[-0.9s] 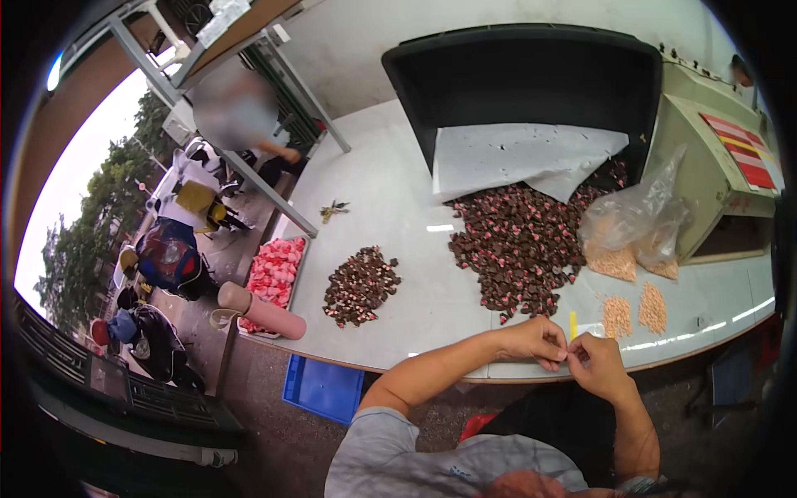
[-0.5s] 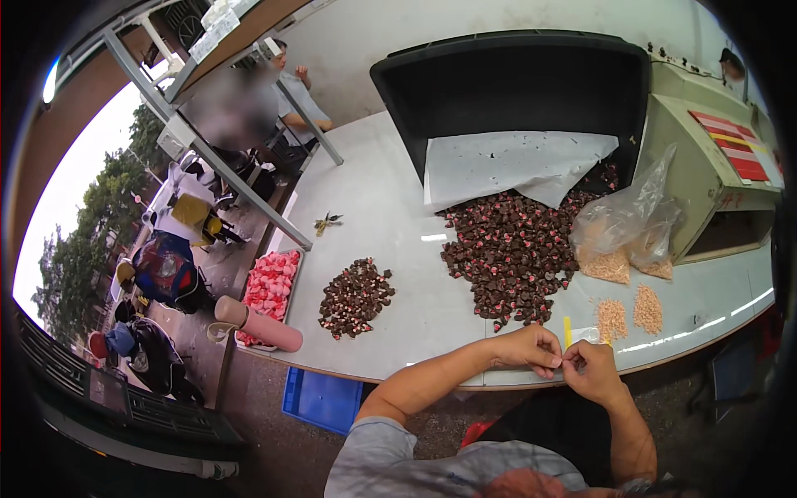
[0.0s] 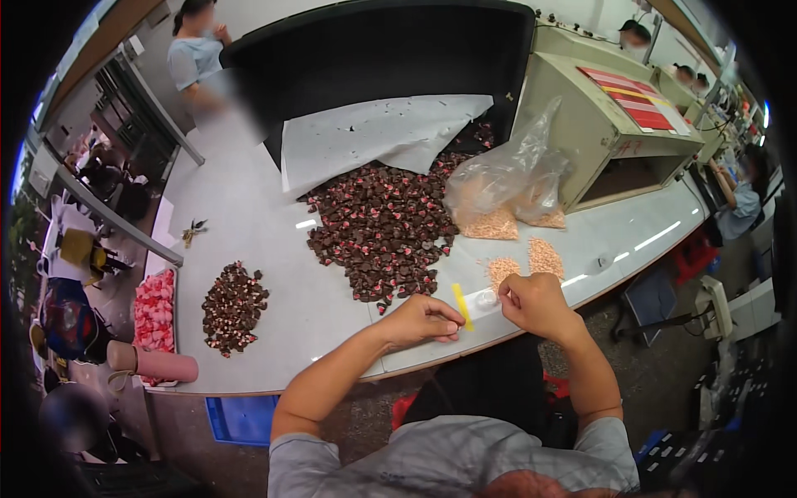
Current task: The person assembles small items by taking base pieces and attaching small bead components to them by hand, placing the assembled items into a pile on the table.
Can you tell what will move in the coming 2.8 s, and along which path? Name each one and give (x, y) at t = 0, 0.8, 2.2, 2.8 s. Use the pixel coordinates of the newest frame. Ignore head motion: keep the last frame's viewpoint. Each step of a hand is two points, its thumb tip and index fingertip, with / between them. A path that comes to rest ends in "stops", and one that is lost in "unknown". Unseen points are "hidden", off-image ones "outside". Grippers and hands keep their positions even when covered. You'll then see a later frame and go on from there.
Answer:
small dark brown base piece: (460, 326) (463, 316) (445, 310) (260, 273)
tiny peach bead: hidden (467, 313) (448, 308) hidden
left hand: (458, 327)/(463, 323) (458, 312)/(466, 308) (444, 307)/(451, 303) (282, 281)/(272, 263)
right hand: (504, 296)/(507, 294) (499, 300)/(503, 300) (512, 274)/(519, 274) (541, 274)/(544, 276)

